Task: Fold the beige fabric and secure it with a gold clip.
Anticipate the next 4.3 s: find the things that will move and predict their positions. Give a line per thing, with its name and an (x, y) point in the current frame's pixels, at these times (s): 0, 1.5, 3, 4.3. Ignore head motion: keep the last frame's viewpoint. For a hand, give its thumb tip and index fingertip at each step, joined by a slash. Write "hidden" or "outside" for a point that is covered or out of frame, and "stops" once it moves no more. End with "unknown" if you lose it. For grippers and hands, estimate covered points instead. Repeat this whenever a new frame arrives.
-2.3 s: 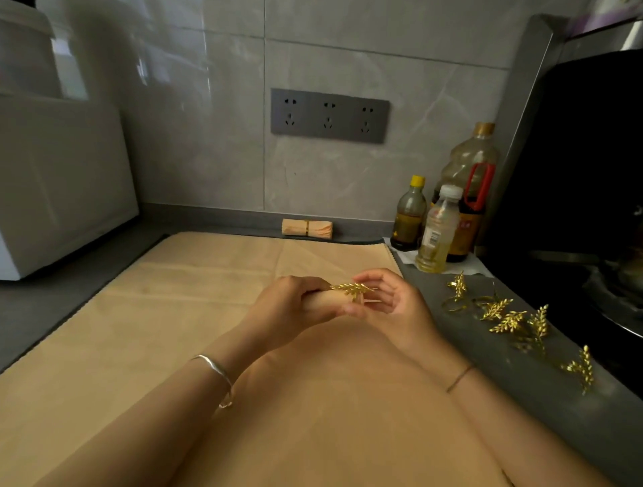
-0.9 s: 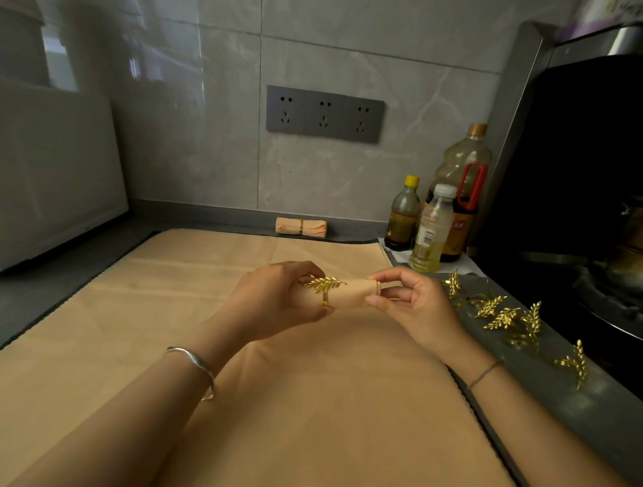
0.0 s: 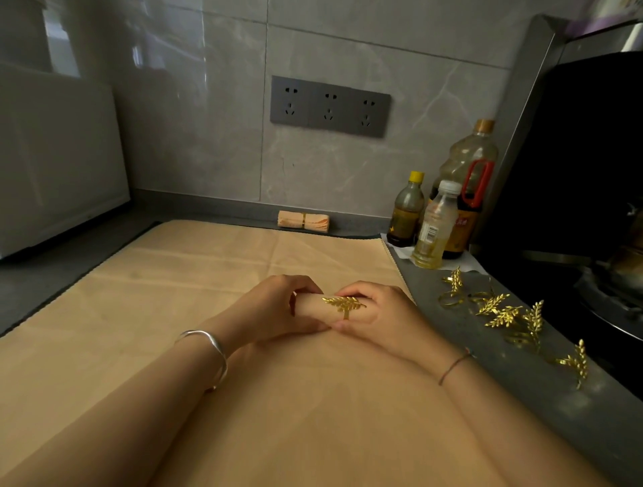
rolled beige napkin: (336, 308) (304, 220) (272, 212) (250, 212)
gold leaf napkin ring: (345, 305) (304, 218) (272, 210) (251, 208)
left hand: (326, 325)/(326, 294) (282, 248)/(274, 242) (235, 215)/(226, 209) (277, 349)/(264, 301)
right hand: (332, 327)/(333, 299) (309, 234)/(318, 216) (282, 221)/(284, 209) (323, 337)/(327, 303)

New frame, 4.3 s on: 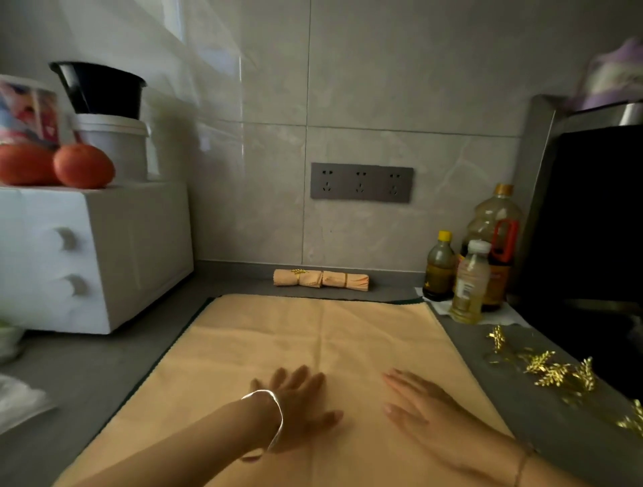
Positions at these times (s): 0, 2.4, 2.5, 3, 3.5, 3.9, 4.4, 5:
beige fabric napkin: (316, 392) (351, 416) (344, 402) (340, 407) (342, 404) (341, 403) (343, 397) (338, 382)
left hand: (338, 412)/(321, 364) (263, 362)/(253, 362) (267, 340)/(260, 342) (264, 328)/(265, 325) (264, 321)/(265, 319) (267, 325)/(266, 321) (299, 330)/(304, 319) (326, 401)/(322, 363)
right hand: (382, 401)/(378, 365) (436, 356)/(441, 369) (424, 347)/(422, 357) (401, 333)/(400, 335) (401, 332)/(400, 335) (402, 330)/(399, 333) (395, 330)/(391, 318) (339, 393)/(328, 363)

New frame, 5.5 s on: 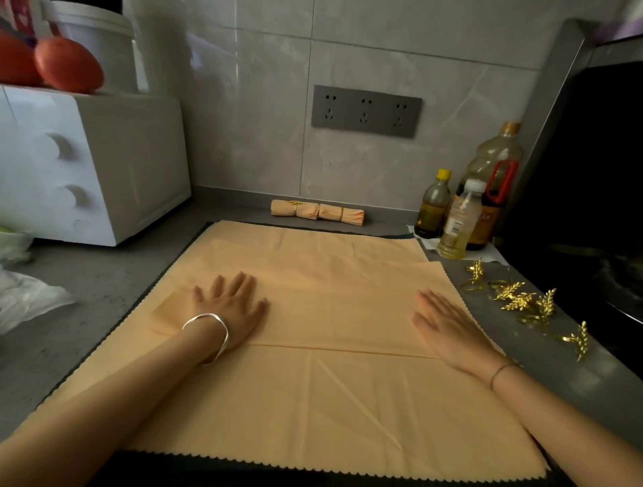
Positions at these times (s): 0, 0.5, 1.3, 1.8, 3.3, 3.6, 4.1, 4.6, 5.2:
beige fabric napkin: (327, 303) (329, 303) (335, 308) (338, 311) (341, 309) stops
left hand: (266, 296)/(252, 271) (287, 308)/(273, 273) (252, 324)/(238, 334) (284, 293)/(282, 282) (339, 296)/(340, 274) stops
right hand: (412, 312)/(417, 287) (399, 318)/(399, 280) (405, 331)/(397, 348) (393, 305)/(409, 311) (358, 299)/(359, 277) (415, 303)/(422, 283) (448, 297)/(444, 288) (455, 296)/(454, 299) (420, 281)/(416, 270)

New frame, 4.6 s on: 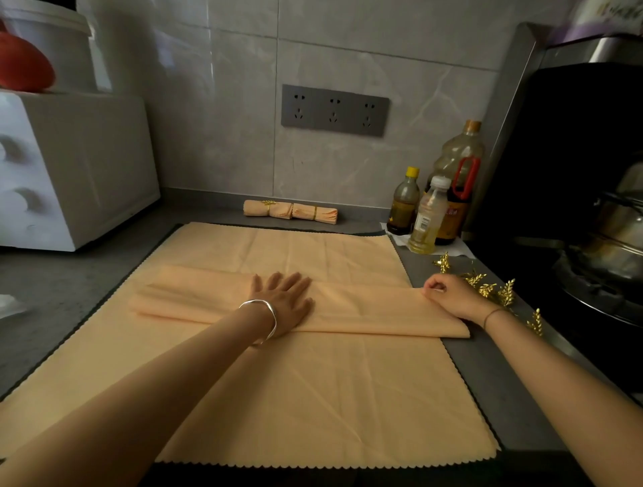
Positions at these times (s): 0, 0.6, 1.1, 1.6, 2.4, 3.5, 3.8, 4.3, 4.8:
beige fabric napkin: (314, 305) (312, 306) (298, 306) (290, 305) (295, 303) (318, 336) (319, 348) (322, 272) (341, 279)
left hand: (311, 296)/(310, 272) (308, 295)/(308, 273) (279, 293)/(277, 270) (204, 284)/(196, 265) (282, 281)/(276, 280) (306, 320)/(315, 285) (348, 317)/(365, 316) (293, 270)/(298, 273) (312, 280)/(298, 299)
right hand: (422, 290)/(421, 293) (387, 276)/(384, 266) (312, 290)/(309, 271) (312, 290)/(310, 272) (297, 289)/(298, 269) (360, 369)/(342, 343) (352, 390)/(328, 367) (352, 264)/(338, 271) (371, 273)/(374, 273)

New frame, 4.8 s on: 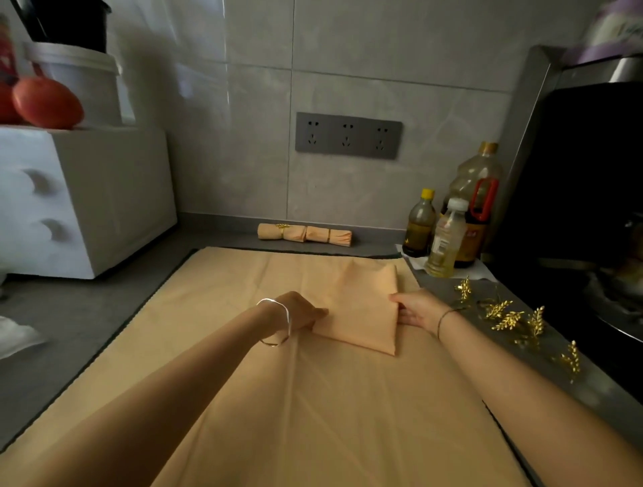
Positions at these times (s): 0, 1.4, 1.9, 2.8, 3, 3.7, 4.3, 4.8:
beige fabric napkin: (358, 306) (365, 324) (364, 323) (367, 374) (366, 373) (360, 334) (363, 337) (361, 339)
left hand: (328, 308)/(313, 328) (361, 358)/(367, 326) (369, 378)/(358, 328) (312, 392)/(346, 370) (319, 376)/(336, 367) (337, 327)/(318, 327) (350, 310)/(347, 312) (348, 306)/(350, 294)
right hand: (389, 300)/(392, 299) (383, 360)/(368, 332) (395, 369)/(375, 330) (413, 404)/(387, 375) (413, 394)/(390, 381) (391, 340)/(391, 333) (387, 338)/(398, 325) (366, 326)/(361, 305)

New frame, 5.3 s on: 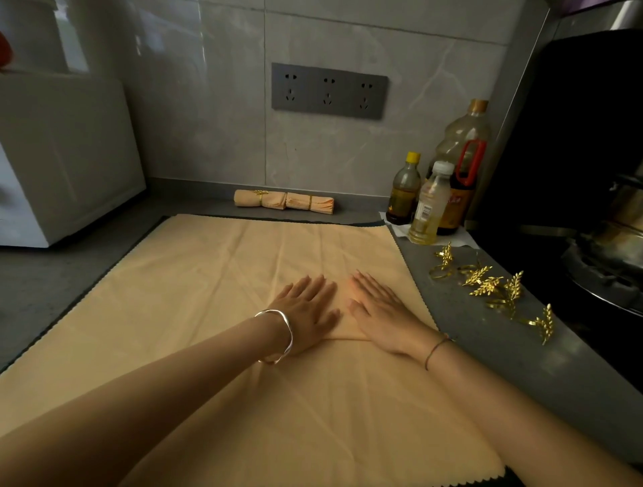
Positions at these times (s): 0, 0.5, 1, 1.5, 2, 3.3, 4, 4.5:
beige fabric napkin: (342, 311) (345, 308) (341, 305) (339, 326) (341, 309) stops
left hand: (337, 308)/(336, 277) (345, 317)/(354, 293) (307, 317)/(322, 295) (291, 348)/(306, 343) (306, 309)/(297, 312) (338, 320)/(347, 293) (316, 324)/(328, 305) (322, 319)/(315, 309)
right hand: (349, 297)/(350, 272) (371, 342)/(364, 295) (364, 326)/(354, 288) (386, 353)/(371, 333) (373, 315)/(380, 324) (357, 311)/(347, 286) (364, 332)/(362, 312) (371, 323)/(368, 314)

